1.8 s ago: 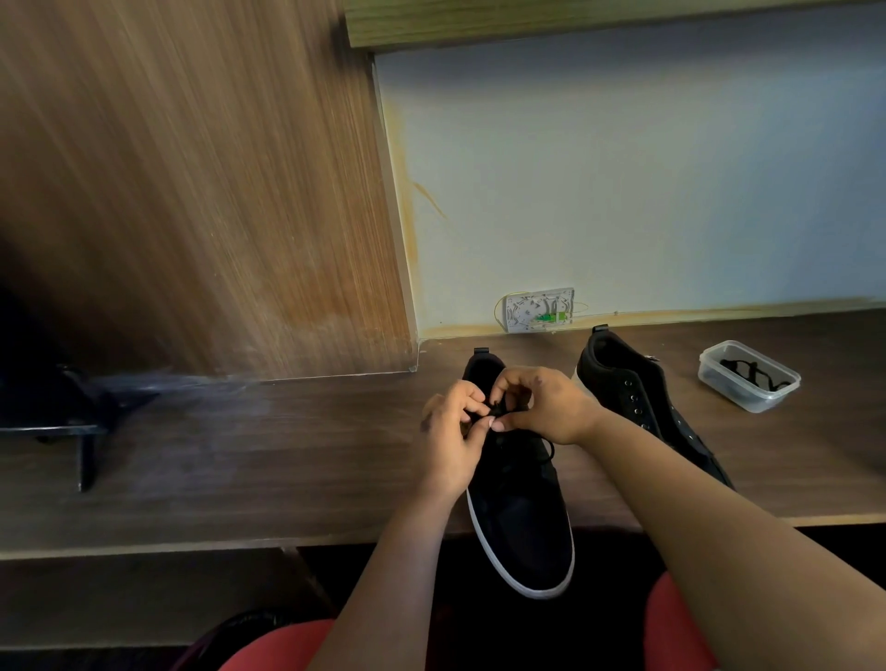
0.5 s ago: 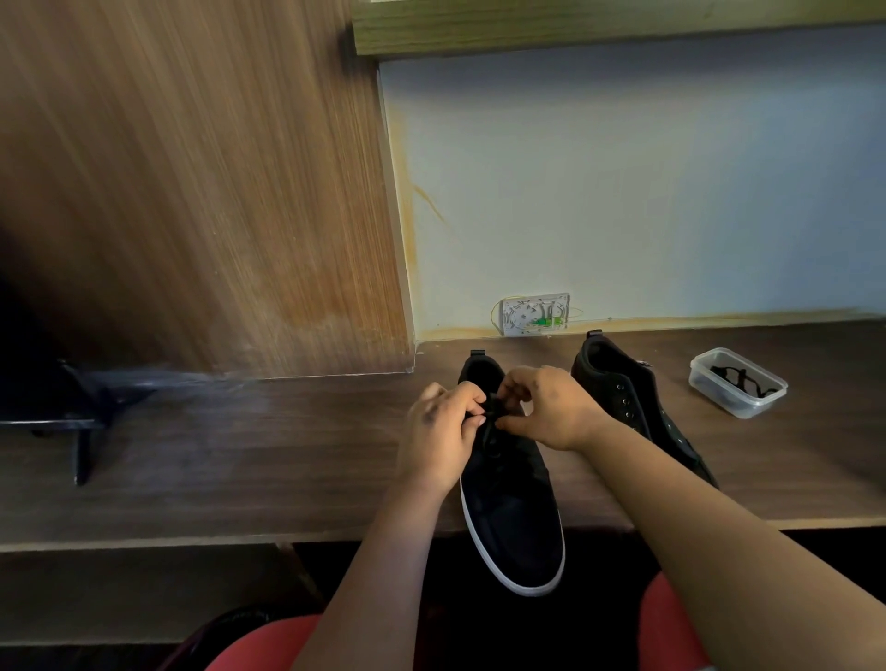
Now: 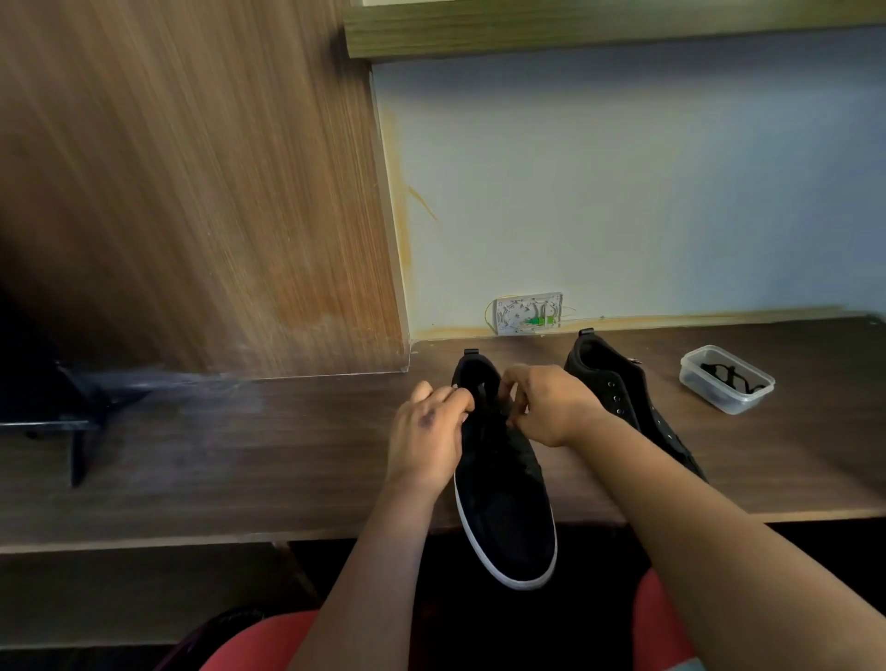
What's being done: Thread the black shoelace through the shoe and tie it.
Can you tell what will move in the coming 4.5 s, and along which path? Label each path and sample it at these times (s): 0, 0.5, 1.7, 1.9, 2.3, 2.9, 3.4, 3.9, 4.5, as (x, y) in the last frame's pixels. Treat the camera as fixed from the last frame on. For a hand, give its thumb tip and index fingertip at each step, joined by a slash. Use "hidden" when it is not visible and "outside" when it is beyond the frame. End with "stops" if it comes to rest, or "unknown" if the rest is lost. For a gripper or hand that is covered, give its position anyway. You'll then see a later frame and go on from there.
black sneaker with white sole: (503, 479) (503, 478) (498, 431) stops
black sneaker with white sole: (631, 410) (631, 410) (622, 456) (644, 450) stops
black shoelace: (489, 412) (488, 419) (489, 388) stops
black shoelace: (730, 376) (730, 376) (730, 376) (730, 376) (729, 372) (722, 330) (685, 311) (669, 377) (670, 383)
left hand: (453, 413)/(466, 409) (469, 411)/(467, 413) (598, 368)/(552, 337) (682, 360)/(646, 325) (712, 351)/(692, 319) (706, 335)/(681, 305) (629, 308)/(644, 322) (672, 355)/(658, 384) (659, 364)/(652, 366)
right hand: (511, 417)/(502, 397) (499, 413)/(503, 411) (599, 382)/(593, 379) (697, 388)/(687, 380) (736, 364)/(724, 354) (731, 291)/(731, 304) (722, 303)/(712, 318) (652, 368)/(634, 381) (674, 386)/(671, 393)

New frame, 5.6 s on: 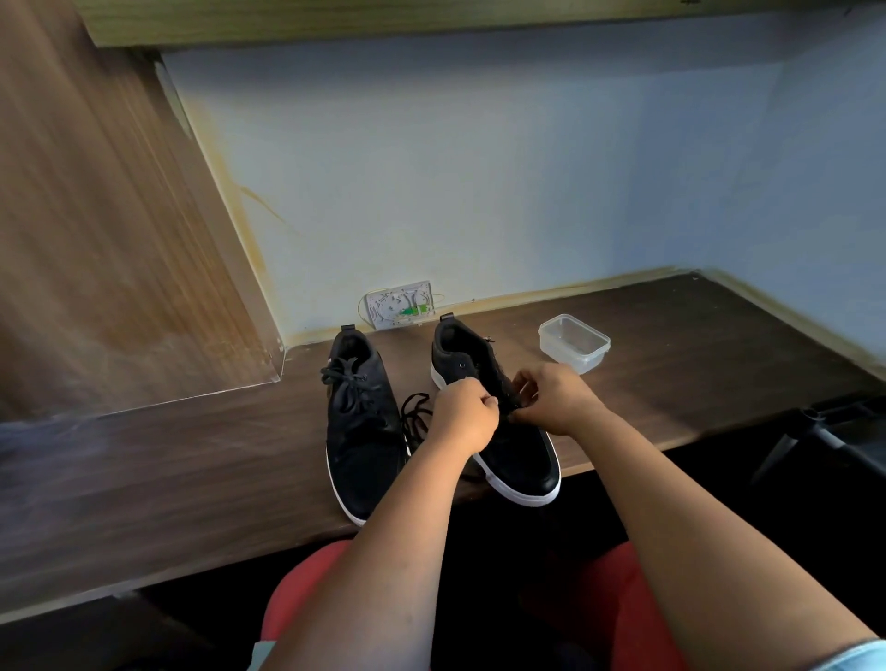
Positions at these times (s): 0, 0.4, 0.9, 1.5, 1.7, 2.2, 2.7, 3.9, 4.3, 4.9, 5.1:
black shoelace: (419, 422) (425, 430) (428, 435) (428, 434) (429, 433) (428, 431) (521, 409) (525, 406) (528, 399) (559, 431) (570, 437)
left hand: (488, 393)/(478, 418) (509, 392)/(505, 406) (515, 394)/(509, 400) (519, 396)/(511, 404) (518, 396)/(511, 404) (515, 396)/(512, 411) (498, 395)/(510, 412) (482, 365)/(493, 382) (435, 254)/(453, 268) outside outside
right hand: (513, 420)/(516, 400) (539, 407)/(524, 396) (539, 407)/(520, 398) (541, 407)/(522, 397) (539, 407)/(521, 397) (549, 391)/(544, 378) (534, 390)/(531, 398) (537, 401)/(546, 392) (582, 334)/(590, 346) (762, 18)/(683, 7) outside

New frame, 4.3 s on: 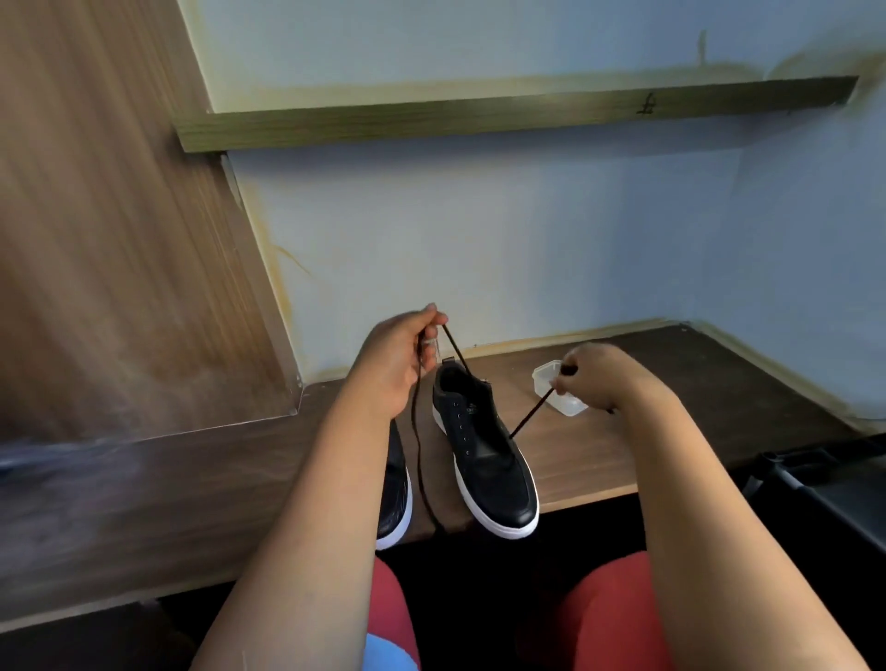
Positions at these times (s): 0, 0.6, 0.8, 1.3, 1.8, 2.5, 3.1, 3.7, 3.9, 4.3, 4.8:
black shoelace: (509, 432) (518, 450) (525, 454) (532, 441) (563, 382) (599, 271) (584, 358) (514, 437) (525, 444) (553, 433) (543, 433)
left hand: (433, 308)/(446, 320) (468, 80)/(494, 87) (438, 49)/(432, 77) (494, 85)/(505, 100) outside outside (619, 20)/(604, 30) (495, 378)/(484, 368) (492, 431)/(464, 434) (460, 453)/(456, 446) (462, 449)/(458, 444)
right hand: (560, 377)/(568, 388) (656, 156)/(604, 145) (733, 47)/(677, 17) outside outside outside (677, 32)/outside (496, 369)/(496, 388) (500, 406)/(501, 422) (474, 439)/(476, 443) (469, 441)/(470, 446)

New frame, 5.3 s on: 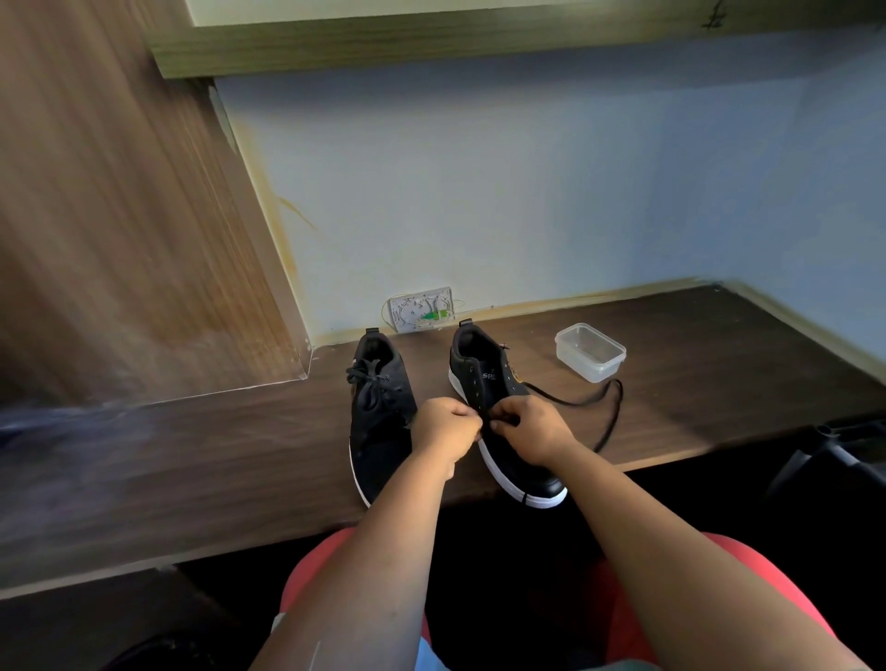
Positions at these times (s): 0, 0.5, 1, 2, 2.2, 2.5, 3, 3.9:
black shoelace: (570, 403) (475, 409) (468, 415) (423, 408) (453, 426) (471, 427) (477, 425) (447, 409)
left hand: (473, 425)/(482, 422) (408, 376)/(410, 369) (444, 389)/(440, 407) (328, 365)/(324, 376) (425, 415)/(418, 440) (460, 413)/(455, 419) (468, 418)/(459, 428) (454, 365)/(470, 360)
right hand: (494, 423)/(490, 418) (495, 419)/(499, 430) (492, 416)/(495, 422) (494, 402)/(504, 411) (492, 411)/(498, 404) (496, 425)/(497, 416) (492, 422)/(496, 416) (437, 406)/(432, 416)

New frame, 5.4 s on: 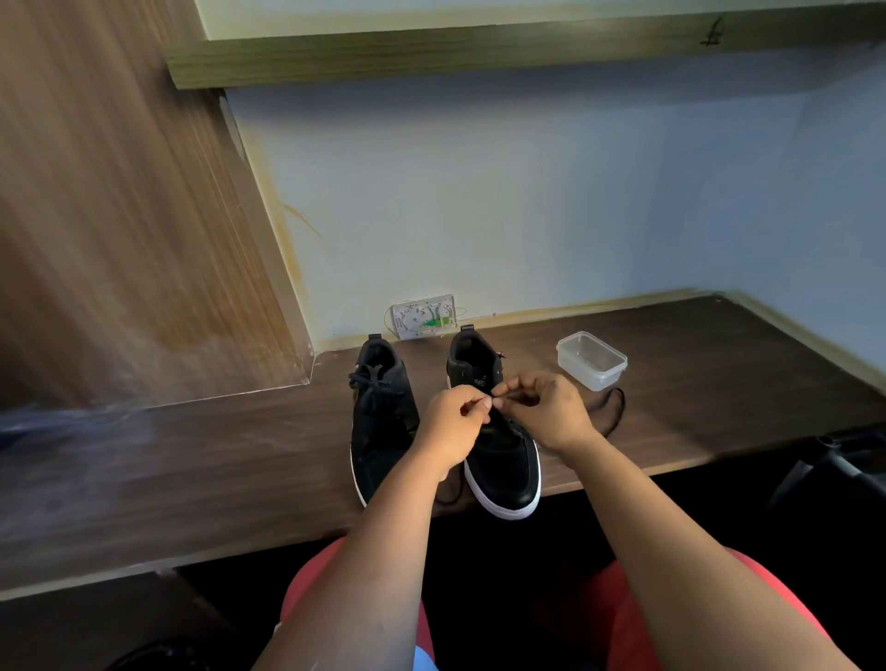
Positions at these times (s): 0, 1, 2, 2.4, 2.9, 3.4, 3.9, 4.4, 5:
black shoelace: (494, 403) (502, 407) (498, 395) (459, 392) (500, 398) (475, 402) (528, 409) (525, 396) (509, 388)
left hand: (485, 398)/(495, 405) (484, 411)/(496, 402) (488, 396)/(492, 405) (318, 359)/(316, 349) (487, 400)/(489, 404) (409, 391)/(414, 409) (519, 424)/(532, 388) (520, 368)/(525, 393) (506, 376)/(506, 399)
right hand: (494, 404)/(493, 395) (522, 402)/(511, 396) (500, 399)/(490, 380) (519, 393)/(511, 386) (536, 397)/(510, 388) (538, 399)/(517, 389) (528, 402)/(524, 417) (520, 378)/(519, 405) (504, 382)/(506, 405)

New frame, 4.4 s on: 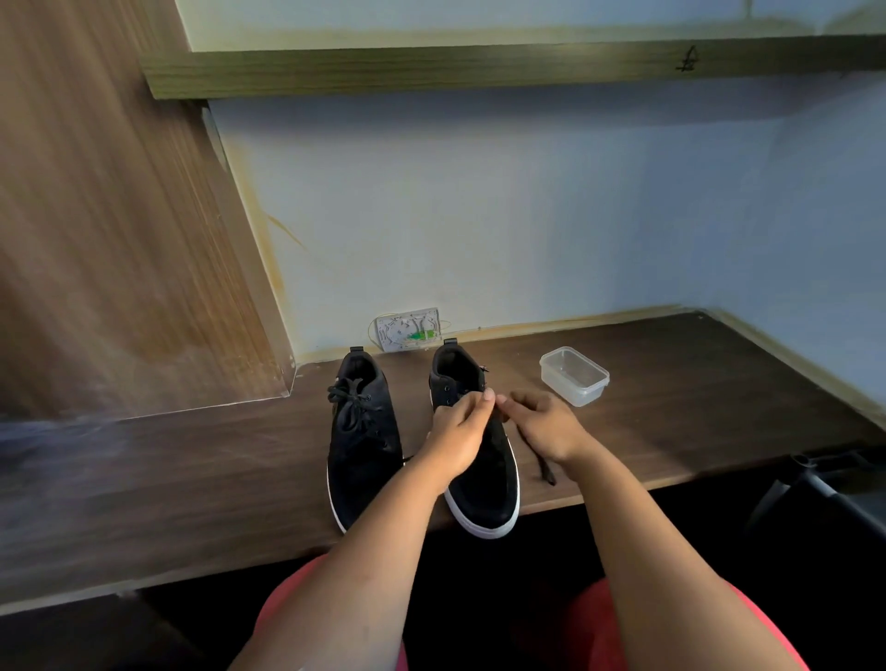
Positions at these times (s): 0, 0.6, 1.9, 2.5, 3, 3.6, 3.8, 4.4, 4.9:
black shoelace: (505, 412) (489, 403) (444, 420) (447, 426) (458, 425) (493, 425) (482, 439) (474, 436) (485, 393)
left hand: (499, 384)/(504, 409) (484, 392)/(485, 415) (413, 395)/(413, 408) (444, 434)/(447, 424) (431, 425)/(439, 430) (441, 415)/(437, 423) (440, 416)/(437, 423) (443, 418)/(441, 427) (400, 403)/(406, 418)
right hand: (498, 394)/(498, 422) (483, 398)/(485, 421) (464, 393)/(467, 389) (458, 430)/(460, 409) (458, 431)/(455, 415) (516, 358)/(502, 368) (525, 351)/(525, 376) (490, 462)/(505, 444) (554, 354)/(552, 356)

